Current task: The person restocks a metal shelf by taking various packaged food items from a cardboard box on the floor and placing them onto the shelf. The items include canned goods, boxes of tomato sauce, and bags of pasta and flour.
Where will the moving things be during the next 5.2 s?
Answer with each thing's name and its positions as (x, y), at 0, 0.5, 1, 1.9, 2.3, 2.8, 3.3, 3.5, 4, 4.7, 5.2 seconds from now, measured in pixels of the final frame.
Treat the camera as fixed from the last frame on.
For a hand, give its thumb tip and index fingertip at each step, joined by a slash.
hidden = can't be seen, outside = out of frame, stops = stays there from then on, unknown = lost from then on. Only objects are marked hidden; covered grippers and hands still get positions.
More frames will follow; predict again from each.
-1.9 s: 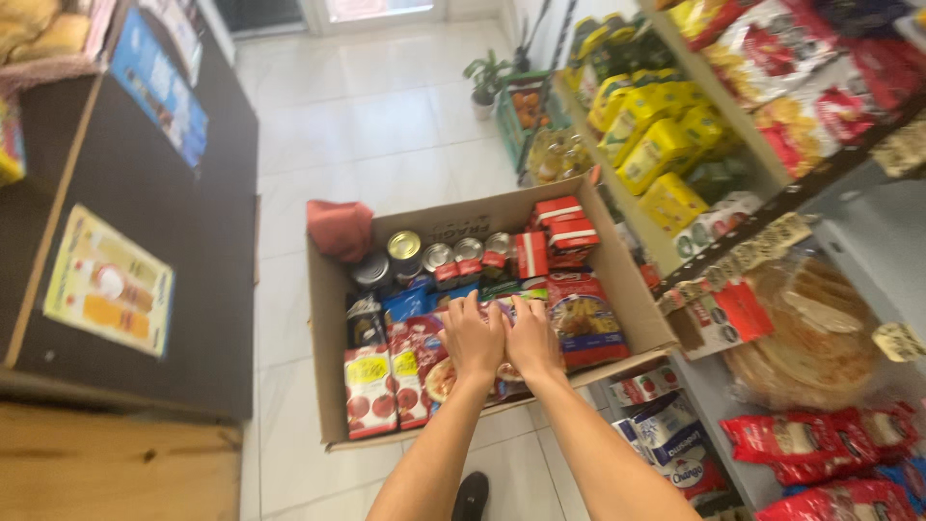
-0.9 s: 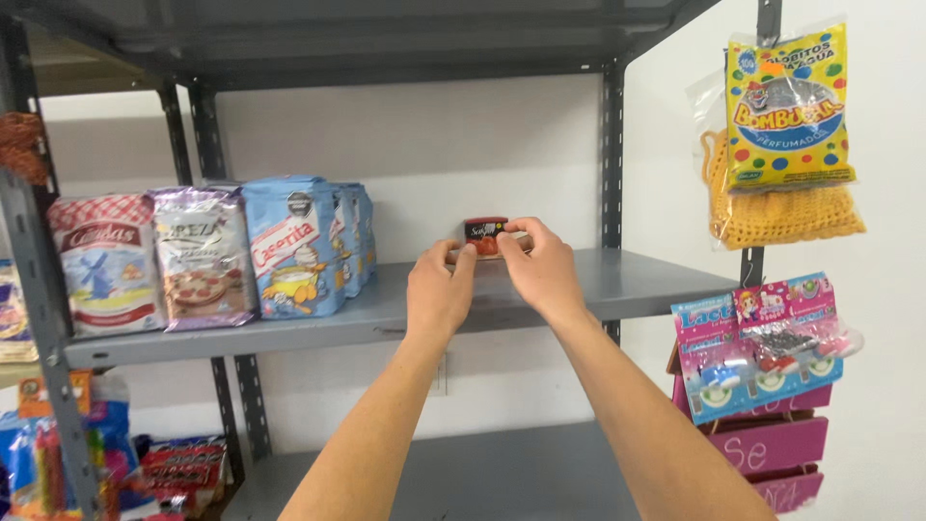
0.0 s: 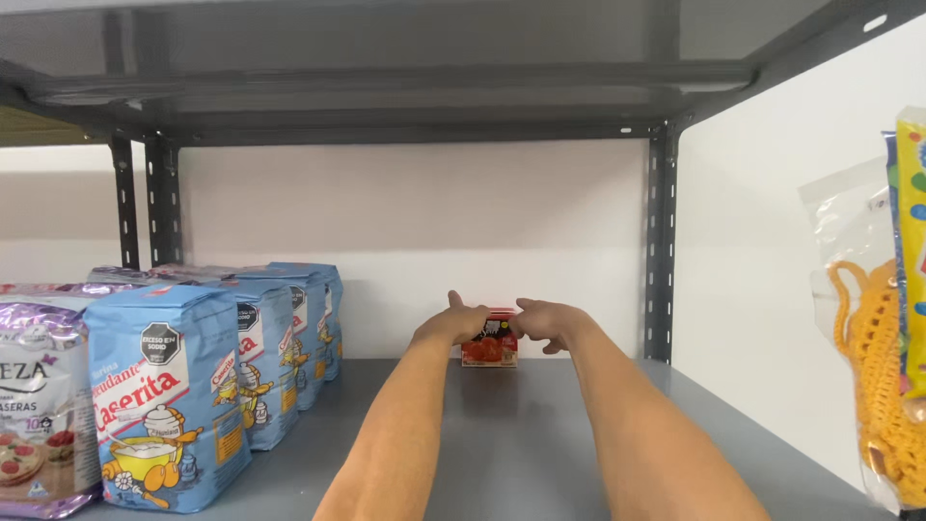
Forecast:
red tomato sauce carton: (491, 339) (485, 352) (482, 333) outside hidden hidden hidden hidden hidden hidden hidden
left hand: (481, 309)/(446, 297) (492, 315)/(449, 304) (468, 343)/(449, 324) outside unknown
right hand: (521, 337)/(525, 303) (502, 335)/(507, 299) (489, 331)/(508, 291) unknown

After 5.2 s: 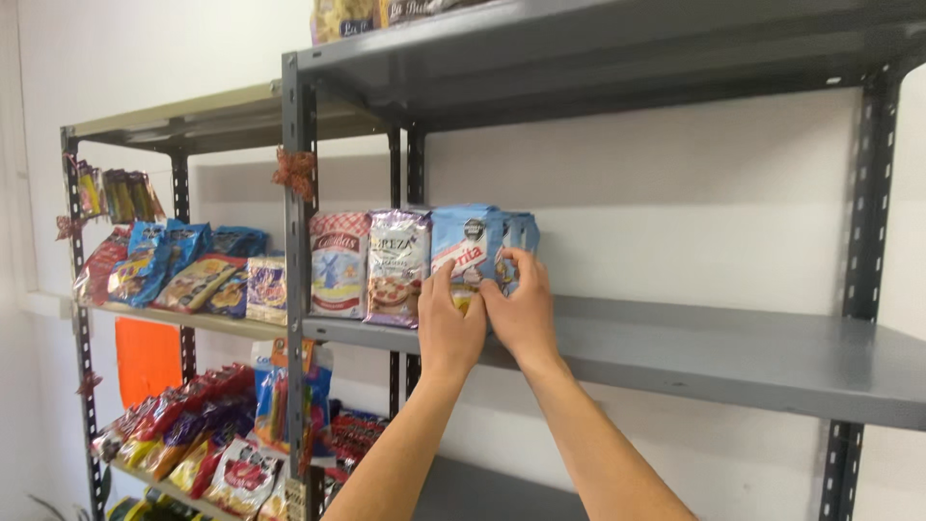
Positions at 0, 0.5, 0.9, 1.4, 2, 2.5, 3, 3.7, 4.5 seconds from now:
blue Caserita flour bag: (466, 258) (464, 252) (487, 255) (394, 278) outside hidden hidden hidden hidden
left hand: (475, 292)/(451, 262) (472, 279)/(430, 260) (484, 266)/(441, 246) (388, 294)/(324, 248) outside unknown
right hand: (490, 283)/(499, 256) (473, 267)/(487, 258) (488, 236)/(505, 242) (394, 256)/(414, 241) outside outside unknown

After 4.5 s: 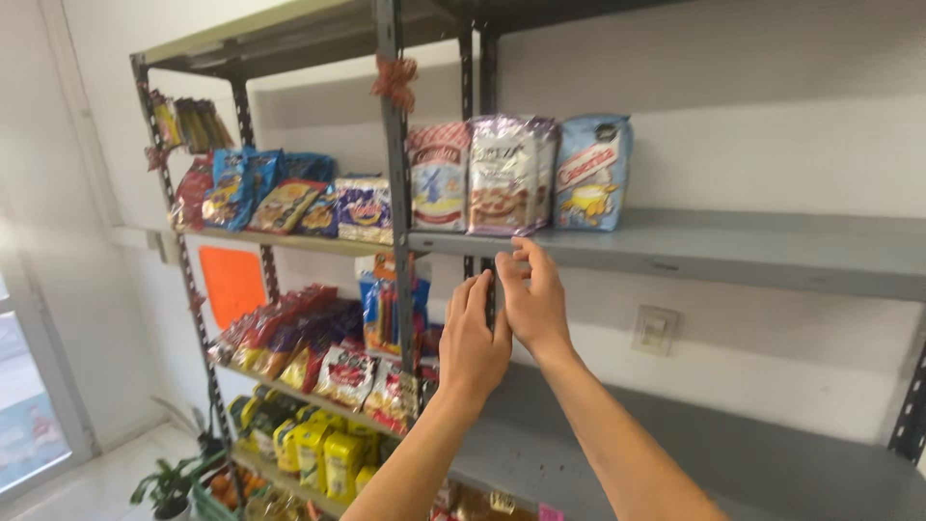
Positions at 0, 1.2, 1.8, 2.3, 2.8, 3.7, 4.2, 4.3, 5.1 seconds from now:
white and purple Pureza flour bag: (505, 175) (508, 161) (311, 246) outside outside outside outside outside outside
left hand: (507, 314)/(490, 275) (500, 169)/(470, 149) (313, 263)/(253, 238) outside outside outside outside outside outside
right hand: (499, 255)/(512, 243) (503, 142)/(532, 142) (307, 246)/(341, 223) outside outside outside outside outside outside

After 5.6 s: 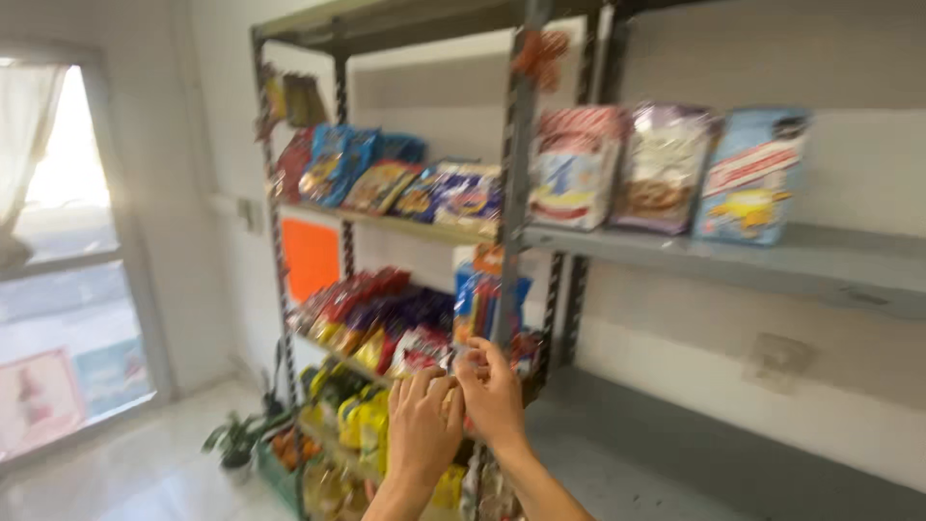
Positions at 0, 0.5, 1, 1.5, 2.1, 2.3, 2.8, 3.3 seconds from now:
blue Caserita flour bag: (750, 177) (750, 177) (740, 159) (783, 158) (405, 291) (282, 432) outside outside
left hand: (460, 392)/(458, 386) (753, 180)/(717, 156) (748, 163)/(687, 148) (811, 143)/(749, 108) (421, 296)/(356, 255) (284, 428)/(220, 406) outside outside
right hand: (460, 361)/(465, 344) (769, 158)/(796, 144) (755, 165)/(747, 161) (828, 124)/(801, 135) (407, 265)/(420, 259) (275, 402)/(285, 395) outside outside

